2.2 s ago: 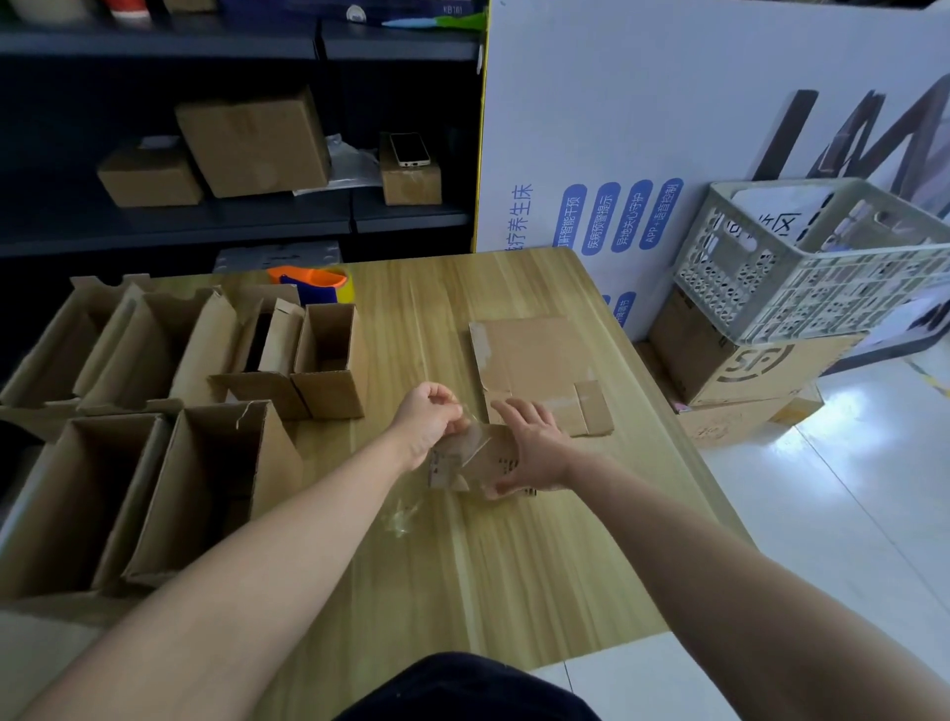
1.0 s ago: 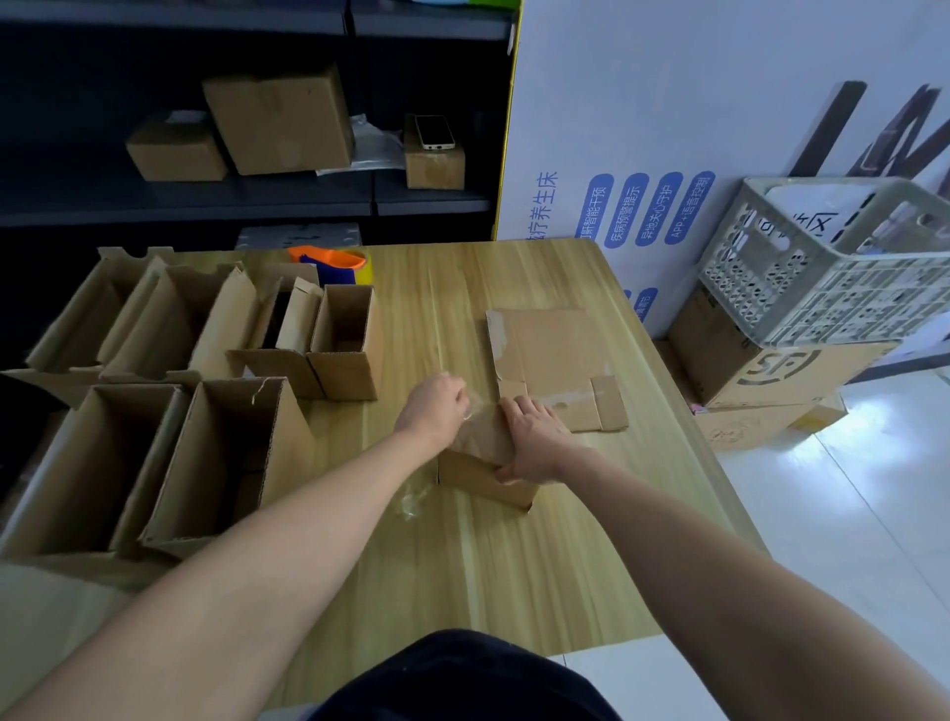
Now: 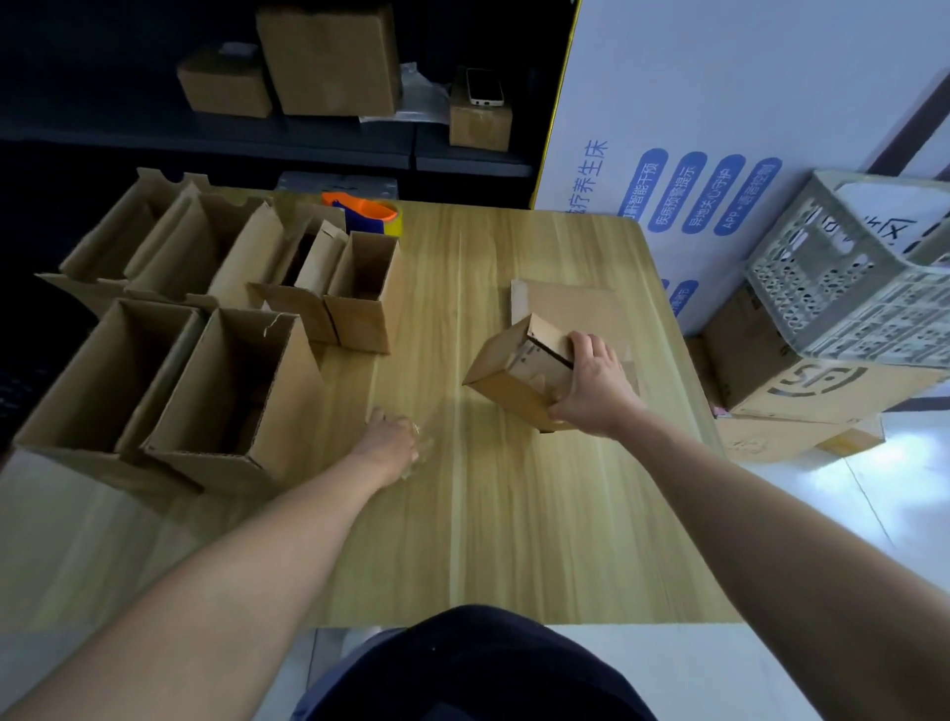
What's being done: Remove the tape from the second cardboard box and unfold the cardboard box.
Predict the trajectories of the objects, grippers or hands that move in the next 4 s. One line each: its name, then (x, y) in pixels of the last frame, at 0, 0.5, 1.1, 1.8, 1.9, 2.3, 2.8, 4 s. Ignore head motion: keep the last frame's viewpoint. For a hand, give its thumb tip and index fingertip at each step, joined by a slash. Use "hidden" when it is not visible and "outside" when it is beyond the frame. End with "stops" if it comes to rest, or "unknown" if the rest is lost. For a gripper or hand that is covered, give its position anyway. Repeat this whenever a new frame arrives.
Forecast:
small brown cardboard box with black print: (522, 373) (486, 383) (458, 391) (455, 389) (452, 389) (459, 382) (472, 405) (482, 384)
strip of clear packing tape: (420, 443) (416, 476) (393, 449) (390, 447) (393, 448) (391, 435) (405, 453) (405, 453)
left hand: (407, 444)/(409, 443) (412, 462)/(393, 428) (383, 443)/(377, 437) (379, 452)/(371, 441) (383, 452)/(371, 441) (382, 417)/(370, 419) (458, 371)/(439, 333) (467, 372)/(447, 364)
right hand: (547, 410)/(566, 338) (513, 415)/(525, 338) (472, 419)/(498, 344) (469, 415)/(497, 342) (467, 416)/(493, 343) (469, 407)/(498, 336) (476, 387)/(499, 360) (499, 344)/(506, 340)

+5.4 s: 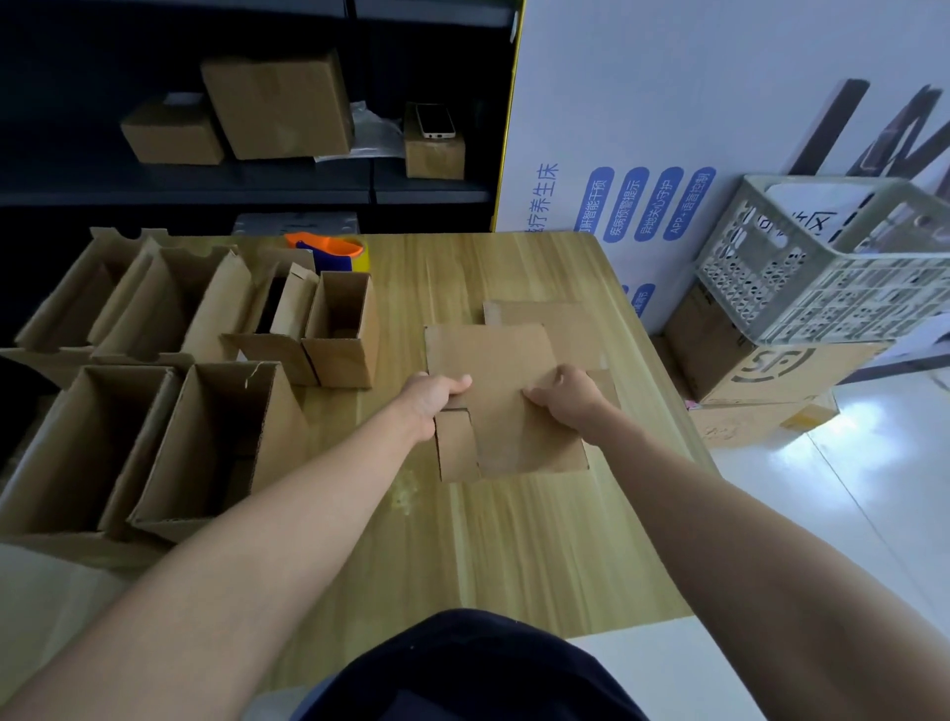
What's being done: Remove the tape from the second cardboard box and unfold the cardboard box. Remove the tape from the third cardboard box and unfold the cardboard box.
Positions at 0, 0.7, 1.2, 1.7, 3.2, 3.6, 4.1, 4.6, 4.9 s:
small brown cardboard box with black print: (502, 400) (599, 501) (610, 517) stops
small brown cardboard box: (343, 330) (343, 330) (343, 330) (343, 330) (526, 423) (528, 443) stops
strip of clear packing tape: hidden hidden hidden hidden (520, 403) (525, 421) stops
left hand: (473, 384)/(457, 382) (556, 486)/(541, 458) (550, 452)/(544, 437) (341, 345)/(345, 329) (522, 447)/(499, 381) (513, 439)/(506, 408) (519, 445)/(507, 427) (517, 433)/(504, 406) (512, 432)/(494, 407)
right hand: (524, 385)/(553, 378) (625, 484)/(622, 454) (601, 450)/(592, 436) (374, 362)/(362, 335) (538, 439)/(535, 354) (540, 461)/(539, 381) stops

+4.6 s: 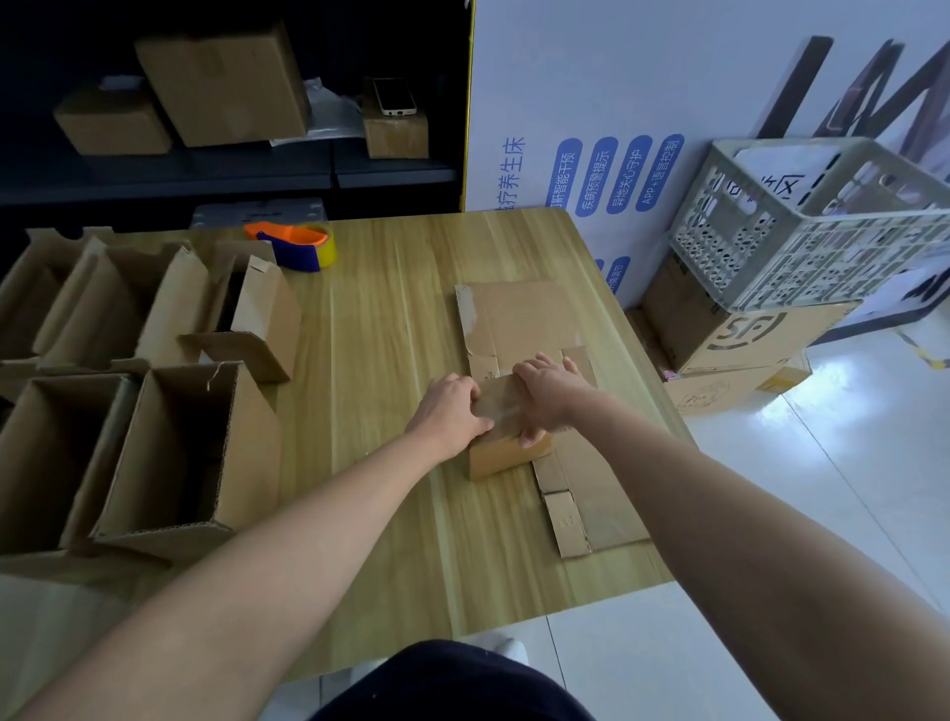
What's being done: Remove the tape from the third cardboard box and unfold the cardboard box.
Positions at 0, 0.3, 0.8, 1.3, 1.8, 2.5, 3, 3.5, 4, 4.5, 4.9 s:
small brown cardboard box: (506, 425) (504, 427) (501, 426) (500, 428) (503, 427) (504, 427) (503, 426) (503, 425) (509, 420) (494, 387) (492, 417)
strip of clear packing tape: (500, 406) (499, 406) (488, 406) (488, 408) (491, 406) (493, 411) (485, 411) (487, 410) (473, 408) (463, 360) (455, 386)
left hand: (492, 417)/(477, 391) (487, 417)/(467, 392) (451, 402)/(451, 410) (445, 404)/(454, 408) (461, 401)/(465, 395) (487, 423)/(472, 415) (465, 412)/(465, 417) (481, 413)/(474, 397) (460, 391)/(456, 400) (436, 340)/(429, 341) (466, 397)/(440, 389)
right hand: (516, 446)/(513, 370) (516, 446)/(513, 371) (517, 444)/(511, 371) (517, 444)/(512, 372) (516, 445)/(510, 370) (519, 447)/(514, 372) (517, 445)/(510, 373) (518, 447)/(513, 375) (513, 448)/(503, 354) (504, 418)/(537, 340) (497, 448)/(525, 367)

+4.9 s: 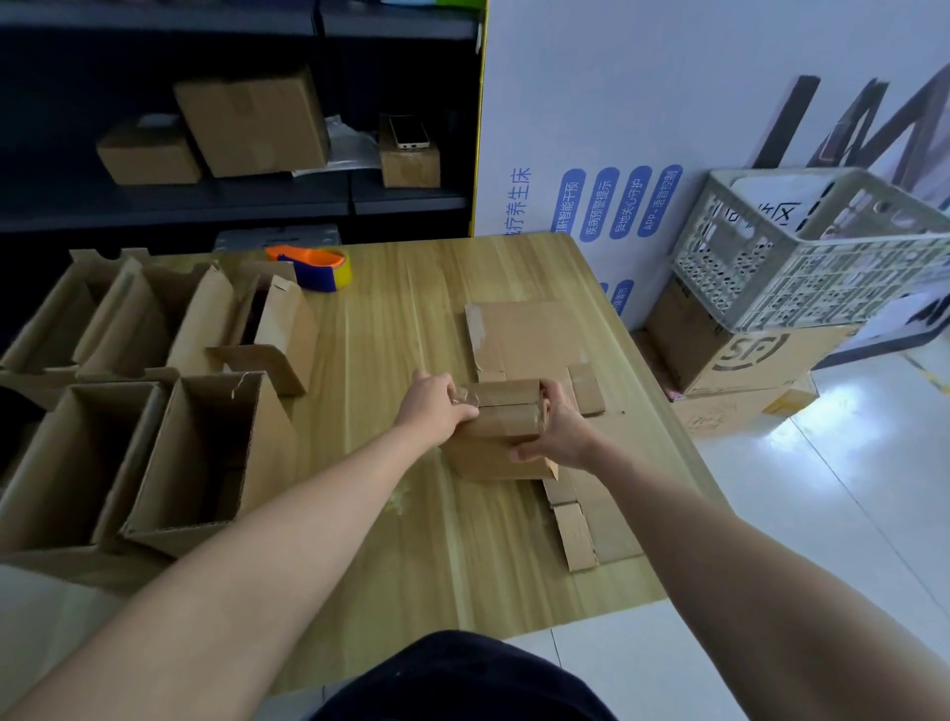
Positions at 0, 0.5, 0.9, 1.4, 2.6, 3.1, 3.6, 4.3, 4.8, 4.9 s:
small brown cardboard box: (500, 430) (501, 433) (522, 418) (491, 383) (491, 393) (509, 422) (506, 423) (489, 421) stops
strip of clear packing tape: (466, 397) (469, 388) (396, 371) (426, 372) (444, 363) (491, 419) (488, 422) (466, 427) (462, 421) (462, 419)
left hand: (476, 408)/(451, 400) (452, 395)/(457, 390) (387, 385)/(387, 370) (415, 382)/(414, 366) (432, 375)/(460, 349) (488, 428)/(499, 415) (480, 427)/(501, 408) (458, 427)/(478, 405) (456, 417)/(472, 412) (456, 413)/(471, 410)
right hand: (506, 457)/(533, 380) (509, 452)/(509, 382) (528, 437)/(535, 363) (512, 417)/(540, 353) (511, 346)/(515, 363) (530, 376)/(534, 387) (522, 375)/(530, 384) (493, 369)/(507, 380) (483, 367)/(499, 378) (479, 365)/(495, 376)

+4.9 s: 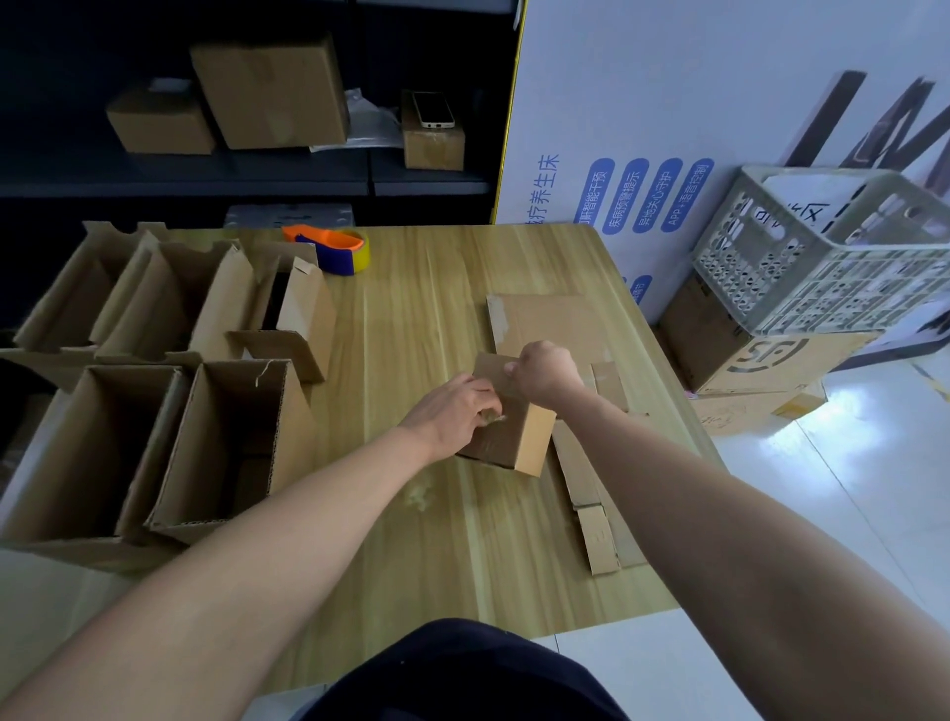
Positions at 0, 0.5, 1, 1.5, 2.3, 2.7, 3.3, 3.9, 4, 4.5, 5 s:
small brown cardboard box: (512, 416) (511, 411) (509, 410) (499, 422) (495, 405) (488, 387) (514, 366) (522, 369) (535, 365) (507, 376) (486, 401)
strip of clear packing tape: (491, 418) (480, 409) (476, 403) (472, 396) (449, 353) (478, 355) (468, 347) (412, 380) (384, 384) (417, 473) (410, 479)
left hand: (486, 411)/(501, 408) (477, 426)/(491, 379) (483, 397)/(488, 404) (464, 375)/(472, 383) (466, 368)/(453, 349) (470, 345)/(460, 328) (468, 340)/(420, 325) (392, 368)/(397, 363) (383, 383)/(382, 379) (424, 483)/(399, 424) (398, 486)/(373, 444)
right hand: (509, 363)/(524, 373) (510, 354)/(522, 365) (502, 354)/(512, 361) (526, 350)/(535, 368) (512, 403)/(512, 332) (498, 418)/(506, 329) (542, 408)/(551, 327) (546, 409)/(558, 327) (559, 404)/(573, 325) (533, 411)/(544, 332) (515, 435)/(518, 354)

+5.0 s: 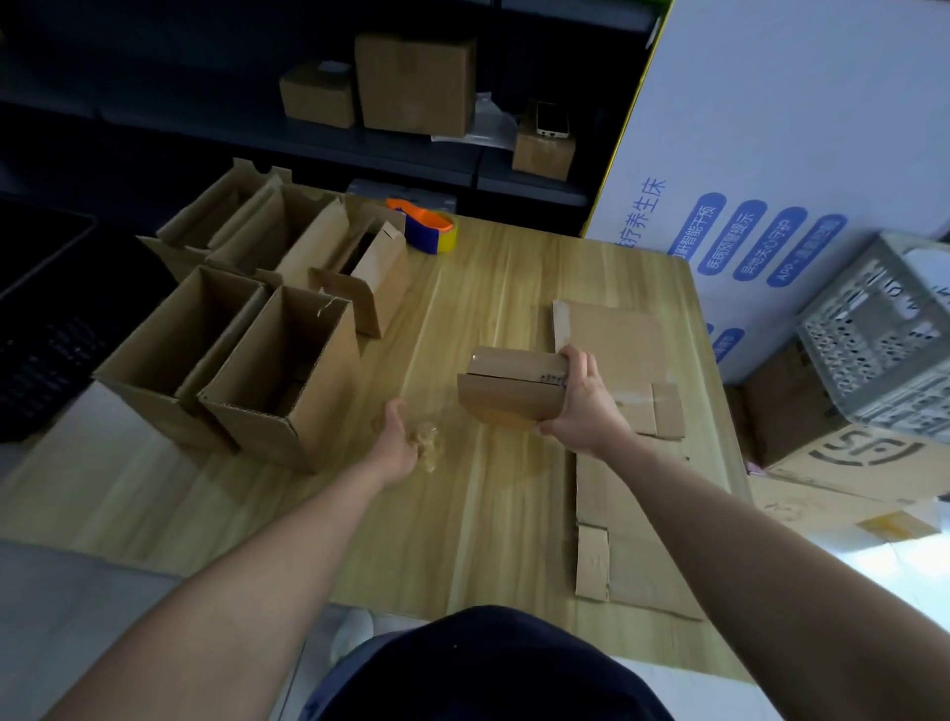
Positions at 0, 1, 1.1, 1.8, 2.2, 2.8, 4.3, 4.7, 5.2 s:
small brown cardboard box: (514, 387) (494, 354) (493, 348) (505, 329) (503, 334) (498, 349) (511, 363) (556, 427) (592, 430)
left hand: (413, 446)/(403, 401) (485, 329)/(457, 324) (477, 343)/(457, 320) (474, 328)/(465, 295) (463, 326)/(471, 292) (483, 339)/(460, 318) (489, 352)/(470, 347) (523, 405)/(504, 397) (544, 440)/(539, 435)
right hand: (533, 427)/(558, 350) (497, 396)/(537, 320) (491, 387)/(536, 317) (518, 332)/(551, 324) (525, 334)/(555, 332) (522, 320)/(534, 331) (537, 353)/(563, 346) (595, 407)/(618, 393) (640, 412)/(649, 400)

